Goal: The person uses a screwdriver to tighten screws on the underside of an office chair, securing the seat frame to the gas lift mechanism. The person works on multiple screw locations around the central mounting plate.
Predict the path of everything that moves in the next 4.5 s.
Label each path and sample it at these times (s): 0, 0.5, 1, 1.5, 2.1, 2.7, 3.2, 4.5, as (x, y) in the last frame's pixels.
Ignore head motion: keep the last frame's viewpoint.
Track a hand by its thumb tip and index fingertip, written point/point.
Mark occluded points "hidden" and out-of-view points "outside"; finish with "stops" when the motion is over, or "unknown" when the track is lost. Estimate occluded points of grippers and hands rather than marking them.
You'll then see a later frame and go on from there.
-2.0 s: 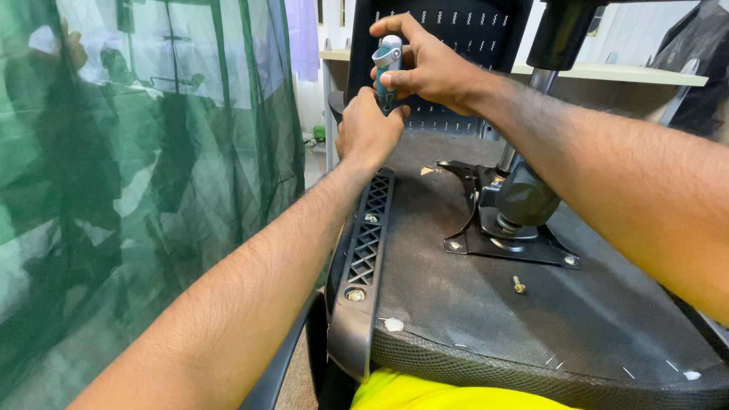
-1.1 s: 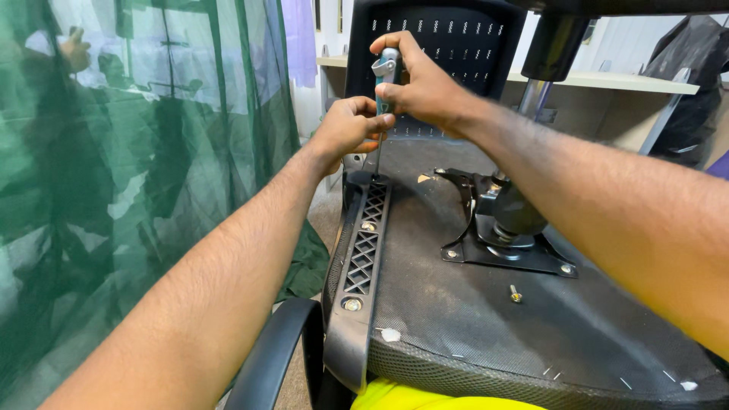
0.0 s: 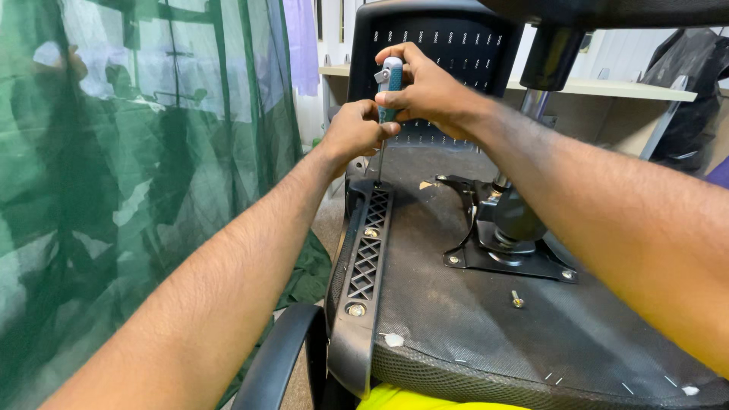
teal and grey screwdriver: (387, 98) (396, 98) (397, 100) (398, 96) (392, 95) (449, 108) (435, 156) (460, 203)
left hand: (398, 127)/(389, 124) (412, 118)/(386, 117) (415, 130)/(410, 127) (416, 111)/(387, 106) (414, 112)/(408, 108) (368, 212)/(365, 207) (372, 230)/(369, 224) (366, 242)/(362, 240)
right hand: (381, 97)/(382, 64) (387, 91)/(386, 61) (385, 89)/(402, 61) (382, 91)/(389, 67) (382, 80)/(382, 51) (450, 88)/(453, 54) (431, 152)/(428, 109) (479, 199)/(501, 164)

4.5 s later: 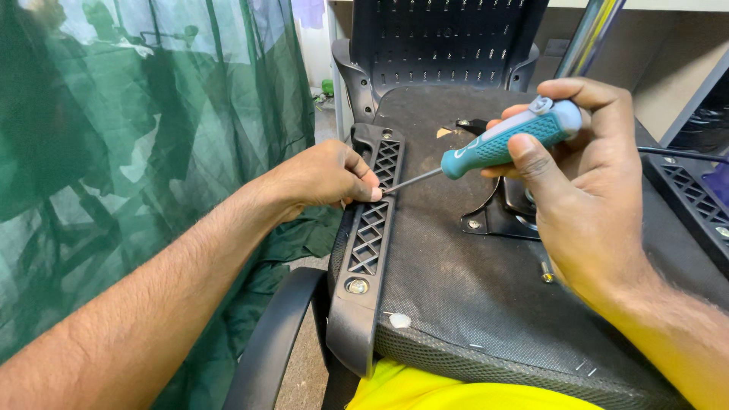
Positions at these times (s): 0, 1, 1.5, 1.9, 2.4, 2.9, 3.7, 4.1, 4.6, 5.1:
teal and grey screwdriver: (492, 148) (495, 187) (480, 225) (466, 246) (474, 225) (551, 211) (478, 115) (439, 90) (383, 97) (328, 111)
left hand: (377, 196)/(373, 193) (371, 193)/(380, 187) (376, 191)/(375, 183) (368, 191)/(370, 188) (376, 180)/(382, 174) (385, 190)/(389, 179) (385, 207)/(334, 197) (385, 221)/(338, 214) (380, 222)/(327, 193) (382, 216)/(329, 190)
right hand: (517, 142)/(549, 94) (516, 195)/(554, 145) (499, 260)/(502, 222) (475, 278)/(479, 231) (488, 259)/(488, 212) (570, 242)/(572, 185) (491, 128)/(494, 69) (459, 96)/(464, 87) (392, 107)/(372, 45) (309, 74)/(314, 73)

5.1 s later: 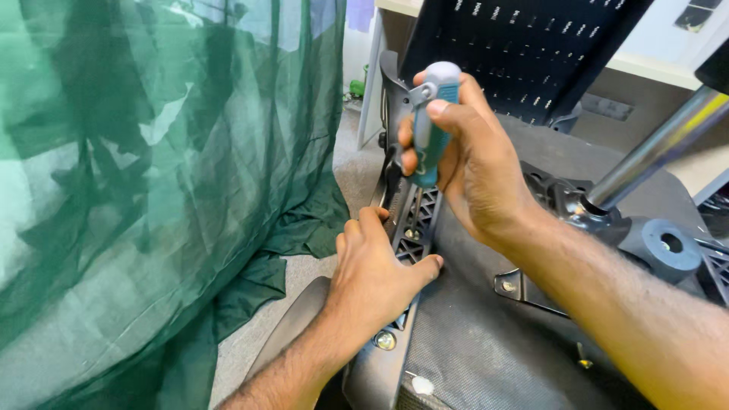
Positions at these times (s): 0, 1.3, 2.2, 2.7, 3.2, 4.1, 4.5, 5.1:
teal and grey screwdriver: (431, 142) (476, 133) (473, 142) (591, 105) (579, 147) (566, 141) (569, 144) (552, 159)
brass-colored screw: hidden hidden hidden hidden (428, 219) (438, 246) (441, 248) (452, 261)
left hand: (436, 265)/(379, 214) (444, 264)/(393, 209) (441, 258)/(393, 209) (376, 197)/(396, 196) (425, 225)/(425, 209) (425, 238)/(431, 223) (424, 240)/(424, 227) (469, 197)/(467, 147)
right hand: (431, 97)/(422, 89) (537, 65)/(468, 146) (535, 75)/(461, 140) (717, 48)/(647, 81) (662, 89)/(620, 91) (579, 102)/(636, 35) (571, 117)/(639, 21) (572, 120)/(641, 8)

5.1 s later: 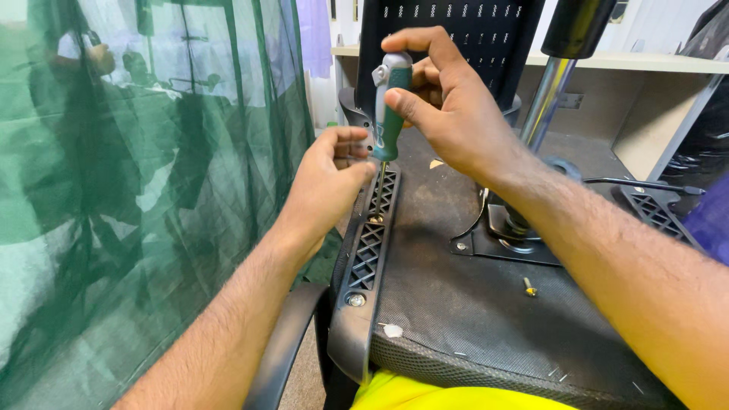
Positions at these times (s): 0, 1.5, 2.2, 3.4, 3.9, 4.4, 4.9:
teal and grey screwdriver: (388, 123) (397, 100) (388, 103) (397, 102) (382, 103) (403, 93) (403, 105)
left hand: (371, 168)/(365, 139) (426, 113)/(418, 104) (419, 107)/(408, 101) (421, 126)/(422, 107) (415, 113)/(409, 110) (436, 109)/(403, 85) (427, 118)/(429, 107)
right hand: (388, 99)/(388, 36) (401, 73)/(380, 41) (393, 85)/(378, 41) (381, 89)/(393, 41) (393, 93)/(362, 39) (374, 95)/(400, 48) (415, 88)/(403, 45)

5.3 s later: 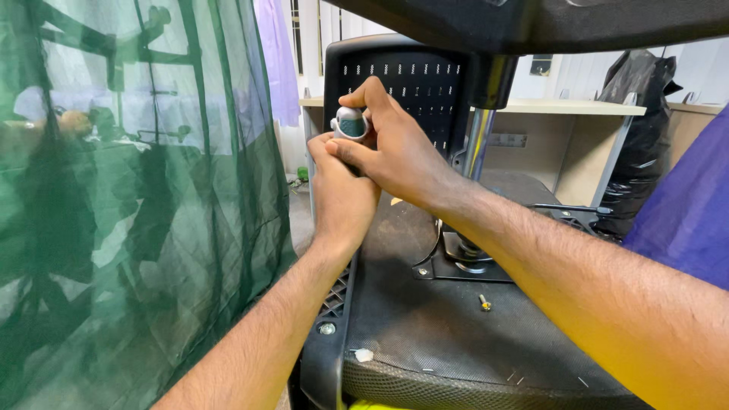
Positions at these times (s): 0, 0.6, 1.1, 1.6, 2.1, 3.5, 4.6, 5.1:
teal and grey screwdriver: (352, 137) (347, 151) (353, 162) (360, 141) (345, 154) (354, 140) (349, 151) (352, 141)
left hand: (378, 155)/(338, 137) (367, 168)/(359, 148) (381, 182)/(373, 172) (375, 166)/(352, 144) (371, 168)/(366, 156) (374, 159)/(357, 144) (374, 164)/(368, 149) (383, 166)/(352, 143)
right hand: (330, 146)/(346, 105) (341, 150)/(339, 109) (347, 157)/(333, 112) (341, 151)/(354, 110) (361, 150)/(345, 110) (335, 145)/(359, 116) (352, 149)/(341, 110) (339, 154)/(340, 109)

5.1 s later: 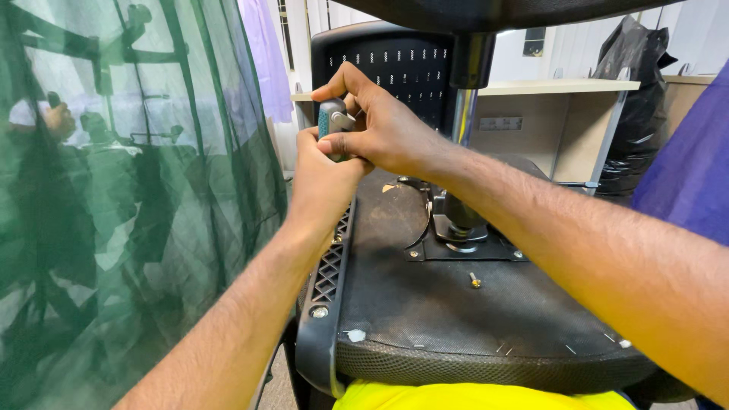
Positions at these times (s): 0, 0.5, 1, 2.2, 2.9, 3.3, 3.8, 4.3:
teal and grey screwdriver: (333, 134) (335, 147) (318, 134) (317, 140) (333, 146) (341, 146) (320, 143) (326, 147)
left hand: (366, 158)/(334, 137) (360, 162)/(357, 149) (357, 152)/(331, 134) (344, 149)/(338, 142) (363, 161)/(336, 142) (371, 160)/(357, 151) (359, 154)/(318, 139) (352, 160)/(347, 147)
right hand: (320, 148)/(318, 103) (345, 138)/(321, 104) (303, 139)/(326, 102) (315, 143)/(311, 100) (329, 149)/(341, 109) (354, 135)/(334, 102) (312, 144)/(327, 107) (340, 144)/(331, 106)

